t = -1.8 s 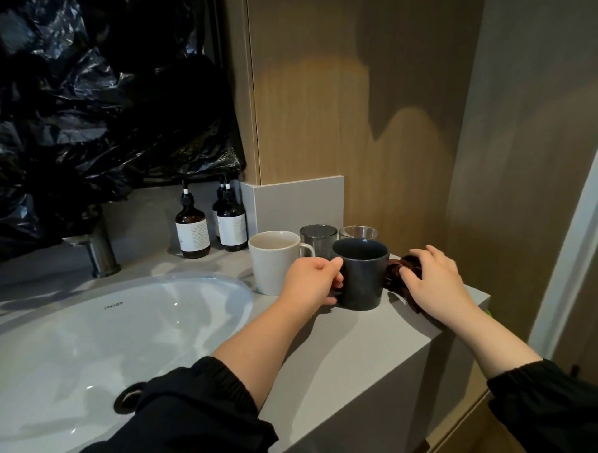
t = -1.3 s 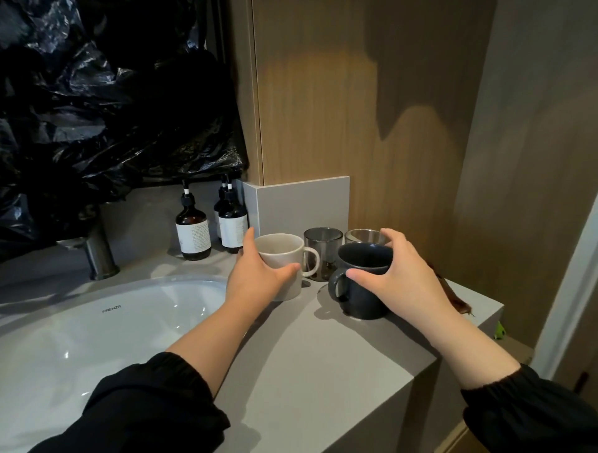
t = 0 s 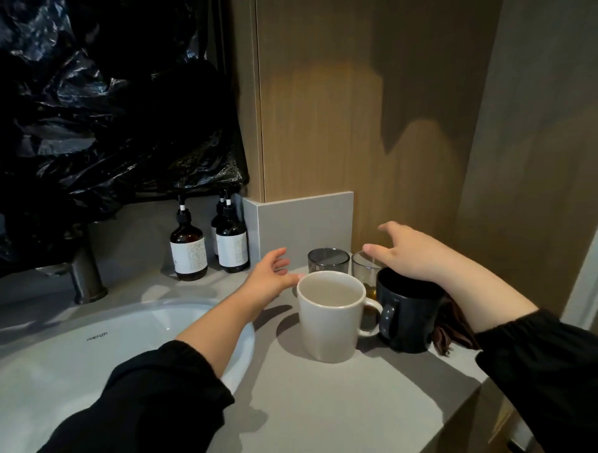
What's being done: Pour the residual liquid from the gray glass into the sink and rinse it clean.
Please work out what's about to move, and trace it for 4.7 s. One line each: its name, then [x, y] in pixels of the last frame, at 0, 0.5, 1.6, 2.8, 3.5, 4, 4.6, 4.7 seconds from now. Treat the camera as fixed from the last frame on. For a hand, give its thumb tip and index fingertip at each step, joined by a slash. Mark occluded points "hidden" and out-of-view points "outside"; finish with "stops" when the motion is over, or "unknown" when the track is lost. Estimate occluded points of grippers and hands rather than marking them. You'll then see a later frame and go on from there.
gray glass: [329, 262] [315, 262] [25, 391] [12, 397] [8, 373] outside stops
metal faucet lever: hidden hidden [57, 233] [57, 233] [57, 233] [79, 224] [77, 218] [77, 218]
left hand: [304, 276]/[285, 249] [331, 278]/[317, 253] [71, 402]/[66, 330] [60, 380]/[47, 344] [92, 357]/[87, 326] [50, 326]/[41, 329] [41, 326]/[8, 335] [43, 328]/[21, 338]
right hand: [360, 244]/[377, 224] [331, 250]/[344, 233] [71, 336]/[94, 342] [78, 368]/[91, 332] [41, 305]/[74, 304] [91, 218]/[94, 214] [96, 207]/[91, 209] [96, 207]/[91, 209]

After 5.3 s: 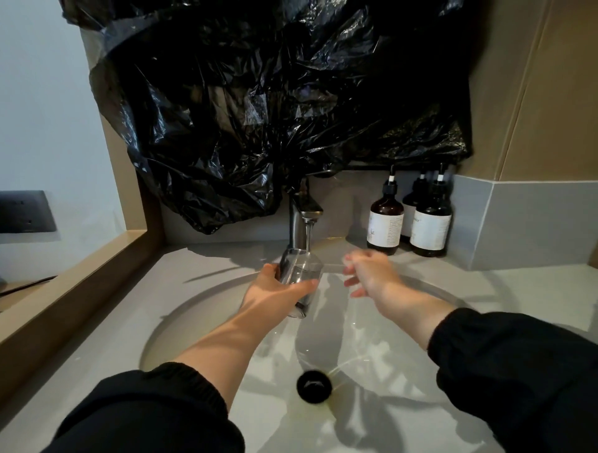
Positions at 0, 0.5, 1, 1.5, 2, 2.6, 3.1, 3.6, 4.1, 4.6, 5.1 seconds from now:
gray glass: [299, 281] [319, 280] [327, 279] [306, 284] [303, 277] [321, 271] [310, 272] [308, 280] [314, 273] stops
left hand: [314, 278]/[289, 269] [331, 282]/[300, 245] [318, 260]/[301, 253] [305, 323]/[295, 288] [317, 312]/[294, 286] [320, 285]/[303, 261] [319, 274]/[299, 264] [322, 285]/[301, 257] [305, 269]/[293, 249] [289, 249]/[287, 249] [286, 251]/[297, 260]
right hand: [349, 251]/[345, 258] [326, 254]/[316, 270] [340, 262]/[320, 297] [300, 265]/[311, 269] [286, 263]/[311, 240] [326, 244]/[328, 260] [332, 254]/[327, 255] [307, 311]/[318, 279] [303, 298]/[316, 266] [299, 274]/[304, 281] [301, 290]/[314, 263]

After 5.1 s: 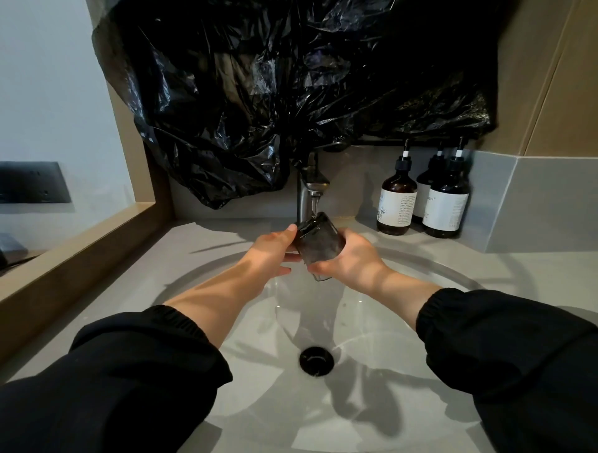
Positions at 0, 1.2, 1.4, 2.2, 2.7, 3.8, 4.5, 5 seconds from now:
gray glass: [319, 245] [321, 243] [345, 238] [326, 244] [340, 250] [317, 236] [312, 264] [318, 265]
left hand: [292, 225]/[303, 236] [296, 230]/[306, 243] [307, 239]/[313, 230] [300, 227]/[311, 240] [327, 238]/[310, 221] [333, 261]/[312, 232] [266, 259]/[310, 233] [296, 276]/[319, 233]
right hand: [307, 265]/[321, 239] [324, 234]/[325, 241] [354, 221]/[346, 239] [335, 265]/[329, 228] [350, 225]/[333, 249] [342, 180]/[346, 182] [332, 164]/[334, 142] [333, 169]/[339, 136]

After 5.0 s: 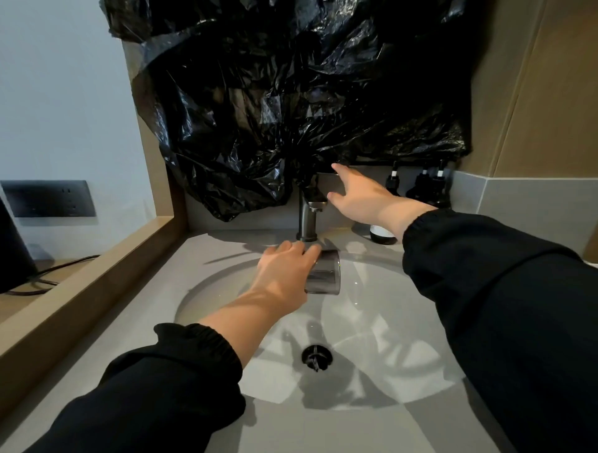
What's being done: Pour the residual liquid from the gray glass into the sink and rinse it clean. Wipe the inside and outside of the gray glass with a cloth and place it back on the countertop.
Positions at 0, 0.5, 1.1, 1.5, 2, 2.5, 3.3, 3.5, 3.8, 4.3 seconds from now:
gray glass: [318, 272] [419, 244] [528, 287] [522, 286] [435, 271] [318, 272] [329, 284] [327, 284] [327, 288] [326, 289]
brown cloth: hidden hidden outside outside [543, 194] [375, 258] [361, 282] [354, 274] [355, 273] [361, 274]
left hand: [299, 281]/[319, 244] [443, 274]/[407, 242] [540, 329]/[512, 271] [545, 331]/[509, 272] [464, 289]/[431, 265] [341, 278]/[326, 277] [332, 253]/[347, 277] [322, 245]/[342, 274] stops
right hand: [330, 190]/[334, 162] [490, 213]/[486, 176] outside outside [548, 208]/[559, 208] [369, 258]/[369, 230] [348, 284]/[335, 265] [345, 279]/[331, 255] [345, 285]/[330, 261] [351, 280]/[334, 256]

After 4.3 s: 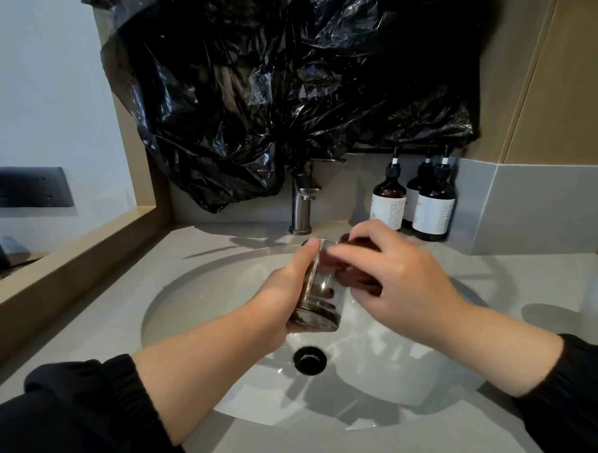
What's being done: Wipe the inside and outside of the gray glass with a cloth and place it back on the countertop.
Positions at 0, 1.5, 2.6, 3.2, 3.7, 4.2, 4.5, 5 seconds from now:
gray glass: [319, 285] [331, 305] [327, 275] [327, 266] [342, 296] [338, 295] [328, 291] [328, 289]
brown cloth: [358, 267] [393, 307] [346, 293] [397, 271] [405, 301] [395, 280] [373, 270] [364, 284]
left hand: [319, 237]/[333, 271] [338, 260]/[358, 303] [333, 247]/[348, 270] [320, 240]/[343, 266] [347, 262]/[360, 295] [344, 265]/[347, 288] [334, 256]/[337, 283] [336, 252]/[343, 277]
right hand: [346, 275]/[327, 247] [350, 297]/[354, 290] [341, 299]/[323, 282] [379, 244]/[376, 245] [364, 280]/[368, 280] [381, 210]/[387, 255] [351, 268]/[350, 221] [344, 282]/[341, 274]

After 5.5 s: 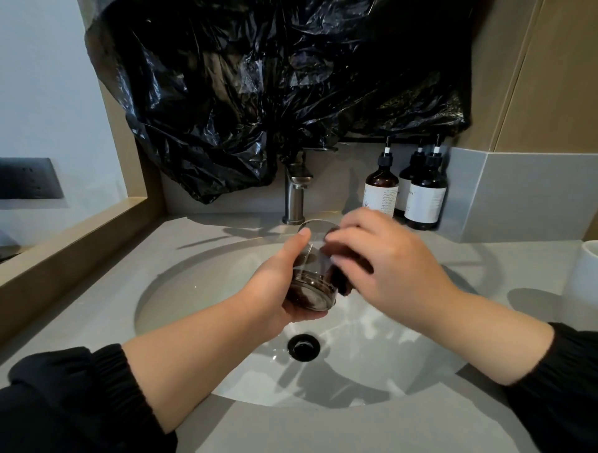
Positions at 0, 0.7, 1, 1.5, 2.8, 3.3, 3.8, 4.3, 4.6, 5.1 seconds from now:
gray glass: [316, 266] [316, 256] [317, 264] [327, 283] [319, 271] [316, 263] [318, 261] [330, 288] [326, 284] [321, 275]
brown cloth: [347, 266] [353, 267] [380, 275] [399, 297] [354, 273] [359, 277] [383, 286] [399, 310] [386, 299] [359, 264]
left hand: [315, 230]/[329, 257] [306, 221]/[340, 255] [313, 228]/[347, 264] [323, 244]/[349, 282] [324, 246]/[333, 269] [314, 236]/[332, 264] [311, 235]/[337, 267] [327, 258]/[331, 275] [338, 259]/[333, 264] [326, 245]/[333, 262]
right hand: [334, 252]/[332, 242] [340, 255]/[336, 241] [351, 256]/[347, 236] [351, 282]/[364, 279] [334, 267]/[329, 263] [350, 251]/[350, 248] [354, 257]/[347, 232] [355, 274]/[361, 280] [347, 264]/[348, 258] [343, 249]/[347, 244]

